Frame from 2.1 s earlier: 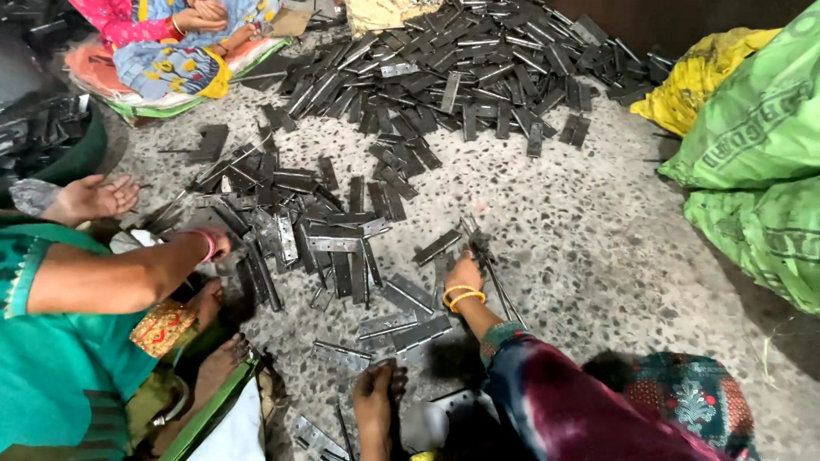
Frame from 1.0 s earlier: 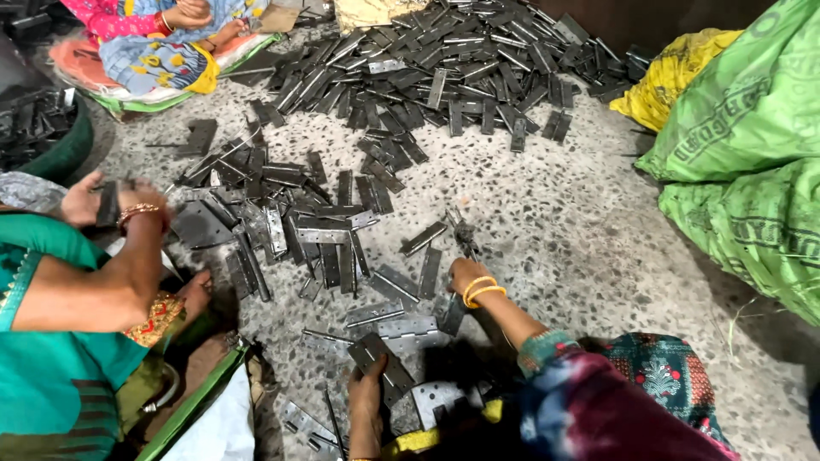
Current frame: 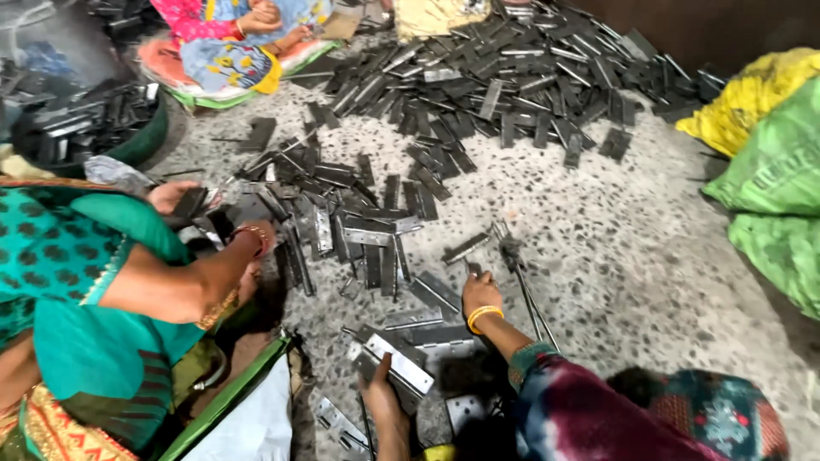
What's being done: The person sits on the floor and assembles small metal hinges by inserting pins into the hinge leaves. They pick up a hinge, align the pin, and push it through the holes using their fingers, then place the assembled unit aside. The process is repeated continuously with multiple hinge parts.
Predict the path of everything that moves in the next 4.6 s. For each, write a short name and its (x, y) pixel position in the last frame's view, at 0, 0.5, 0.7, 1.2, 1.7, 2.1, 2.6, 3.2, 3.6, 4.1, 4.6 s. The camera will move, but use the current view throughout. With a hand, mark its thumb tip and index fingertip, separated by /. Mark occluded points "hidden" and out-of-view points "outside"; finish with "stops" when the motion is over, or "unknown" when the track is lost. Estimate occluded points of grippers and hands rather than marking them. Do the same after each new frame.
stack of metal hinges: (392, 366) (391, 370) (395, 369) (417, 373) (431, 357) (385, 353) (378, 363) (387, 365) (396, 358) (400, 369) (391, 362)
dark metal hinge with pin: (466, 247) (466, 247) (466, 247) (466, 247) (466, 247) (466, 247) (466, 247) (466, 247) (466, 247) (466, 260) (472, 277)
grey metal hinge with pin: (436, 295) (436, 295) (436, 295) (436, 295) (436, 295) (436, 295) (428, 294) (433, 294) (419, 318) hidden hidden
dark metal hinge: (473, 273) (496, 338) (496, 349) (486, 371) (456, 355) hidden hidden hidden hidden hidden hidden
left hand: (387, 357)/(365, 365) (388, 361)/(371, 358) (393, 361)/(369, 364) (417, 364)/(408, 358) (423, 349)/(403, 356) (372, 348)/(374, 343) (375, 352)/(357, 348) (385, 355)/(364, 364) (377, 350)/(379, 352) (394, 353)/(378, 378) (388, 348)/(378, 348)
right hand: (472, 283)/(477, 279) (501, 332)/(504, 324) (495, 364)/(504, 349) (478, 383)/(481, 366) (458, 359)/(456, 348) (433, 315)/(429, 303) (440, 299)/(439, 293) (447, 293)/(446, 286) (417, 312)/(416, 311) (474, 264)/(470, 254) (474, 288)/(486, 276)

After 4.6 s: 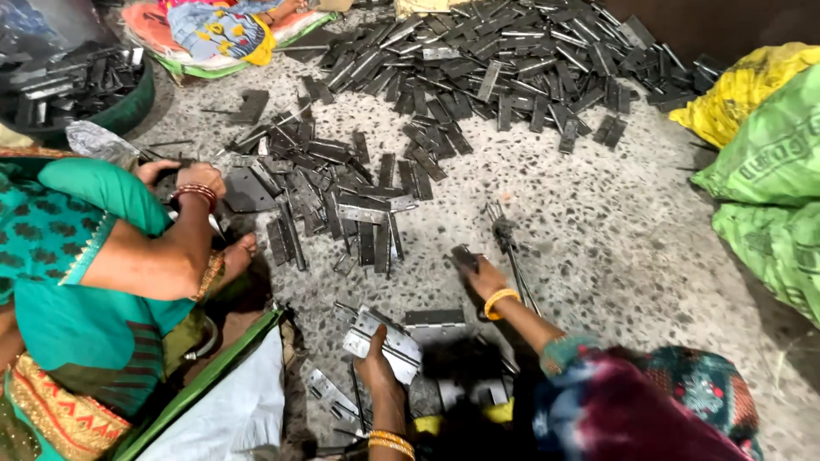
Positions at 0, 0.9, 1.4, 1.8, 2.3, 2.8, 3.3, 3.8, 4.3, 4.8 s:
stack of metal hinges: (383, 342) (423, 356) (385, 342) (374, 341) (401, 344) (456, 357) (475, 369) (474, 384) (468, 380) (467, 386)
grey perforated metal hinge: (434, 319) (429, 321) (425, 321) (399, 288) (422, 334) hidden hidden hidden hidden hidden
left hand: (381, 328)/(370, 328) (402, 332)/(404, 326) (370, 329)/(368, 329) (361, 332)/(357, 328) (400, 338)/(399, 338) (478, 370)/(447, 345) (494, 389)/(469, 360) (494, 395)/(467, 368) (487, 389)/(463, 364) (483, 394)/(460, 370)
right hand: (466, 271)/(478, 260) (453, 315)/(446, 310) (447, 317)/(444, 303) (412, 296)/(421, 288) (425, 329)/(429, 313) (476, 366)/(479, 343) (489, 388)/(492, 367) (502, 362)/(502, 354) (530, 393)/(510, 355) (502, 407)/(481, 374)

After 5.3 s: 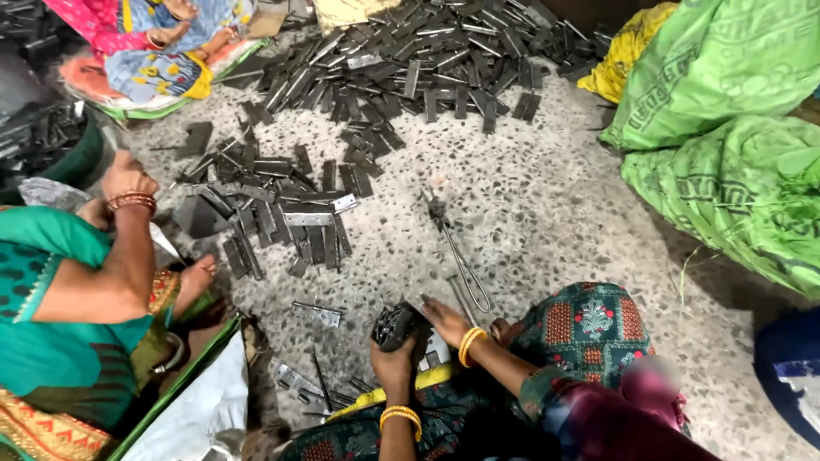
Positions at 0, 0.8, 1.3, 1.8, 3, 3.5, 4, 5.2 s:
wire-handled pickup tool with dark head: (455, 250) (455, 250) (462, 242) (453, 241) (448, 216) (382, 145) (363, 152) (368, 195)
left hand: (413, 334)/(391, 324) (242, 304)/(265, 309) (186, 221)/(226, 240) (153, 213)/(190, 231) (97, 218)/(142, 229) (258, 268)/(259, 264) (224, 235)/(223, 236) (259, 213)/(256, 222)
right hand: (424, 312)/(425, 300) (460, 288)/(460, 285) (488, 269)/(491, 263) (480, 276)/(479, 268) (478, 228)/(474, 217) (391, 159)/(393, 158) (373, 168)/(374, 168) (395, 221)/(389, 212)

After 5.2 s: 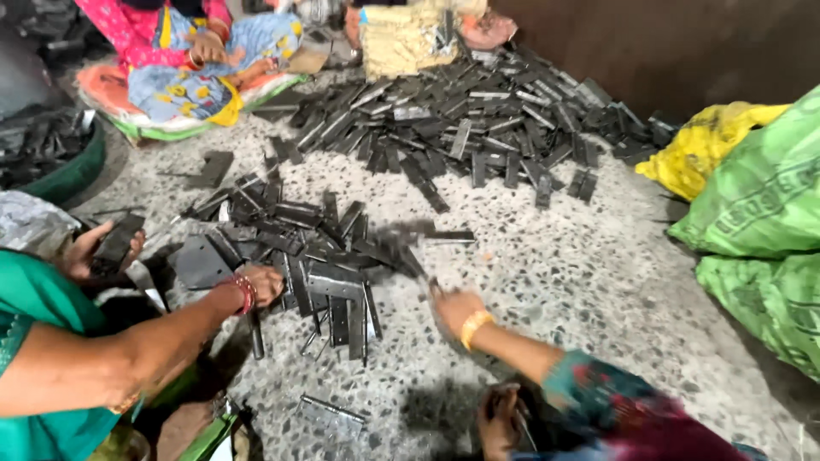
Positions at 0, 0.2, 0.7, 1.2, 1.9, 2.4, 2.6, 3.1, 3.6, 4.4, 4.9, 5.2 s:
wire-handled pickup tool with dark head: (418, 269) (453, 323) (384, 232) (475, 314) (446, 317) (447, 341) (466, 254) (487, 373) (470, 318) (450, 373) (388, 334) (417, 353)
left hand: (293, 280)/(288, 291) (274, 289)/(271, 292) (247, 304)/(245, 305) (242, 327)/(241, 327) (373, 355)/(377, 351) (491, 400)/(491, 396) (486, 403)/(489, 400) (320, 445)/(337, 451) (300, 434)/(296, 428) stops
right hand: (450, 307)/(442, 293) (511, 361)/(490, 335) (389, 248)/(390, 243) (534, 350)/(512, 321) (469, 336)/(456, 314) (484, 375)/(485, 365) (480, 298)/(481, 295) (536, 404)/(528, 388) (521, 389)/(502, 350) (508, 410)/(491, 382) (410, 376)/(409, 370) (460, 392)/(450, 377)

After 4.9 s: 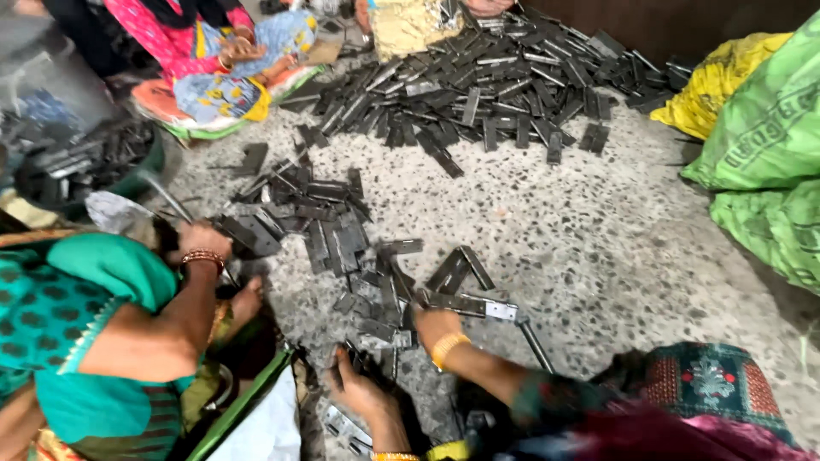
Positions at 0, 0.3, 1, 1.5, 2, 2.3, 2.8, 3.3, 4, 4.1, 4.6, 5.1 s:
wire-handled pickup tool with dark head: (405, 287) (427, 297) (472, 275) (486, 353) (515, 296) stops
stack of metal hinges: hidden hidden hidden hidden hidden hidden (398, 360) (397, 355) (404, 356) (405, 357) (403, 358) (446, 368)
dark metal hinge: hidden hidden hidden hidden hidden hidden (478, 347) (468, 341) (492, 373) (495, 374) (496, 369) (460, 366)
left hand: (339, 356)/(337, 352) (338, 358)/(336, 356) (339, 362)/(337, 360) (336, 361)/(333, 358) (368, 347)/(371, 344) (384, 343)/(388, 341) (428, 356)/(422, 360) (396, 348)/(387, 344) (401, 349)/(378, 357) (401, 350)/(378, 356) (405, 354)/(384, 352) (435, 347)/(434, 363)
right hand: (427, 321)/(426, 317) (467, 327)/(459, 317) (513, 328)/(504, 315) (542, 401)/(516, 366) (482, 312)/(490, 295) (461, 299)/(474, 287) (488, 342)/(490, 334) (472, 367)/(479, 336) (502, 397)/(503, 381) (509, 404)/(507, 392) (498, 393)/(502, 361) (470, 371)/(467, 358)

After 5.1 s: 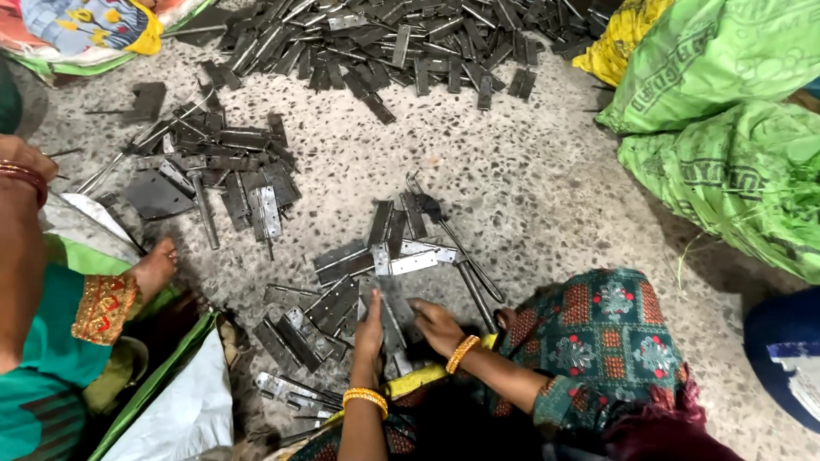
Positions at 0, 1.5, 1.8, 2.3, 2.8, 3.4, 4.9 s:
stack of metal hinges: (388, 314) (387, 317) (352, 301) (332, 314) (352, 314) (337, 306) (399, 327)
shiny perforated metal hinge: (434, 252) (434, 252) (411, 251) (416, 259) (434, 333) hidden hidden
left hand: (377, 294)/(376, 311) (372, 296)/(364, 305) (349, 293)/(342, 289) (330, 298)/(316, 316) (353, 304)/(332, 320) (335, 297)/(336, 293) (400, 311)/(405, 315)
right hand: (412, 315)/(408, 303) (411, 301)/(402, 285) (431, 254)/(429, 240) (425, 268)/(435, 255) (439, 335)/(438, 334) (416, 227)/(421, 221) (412, 324)/(417, 308)

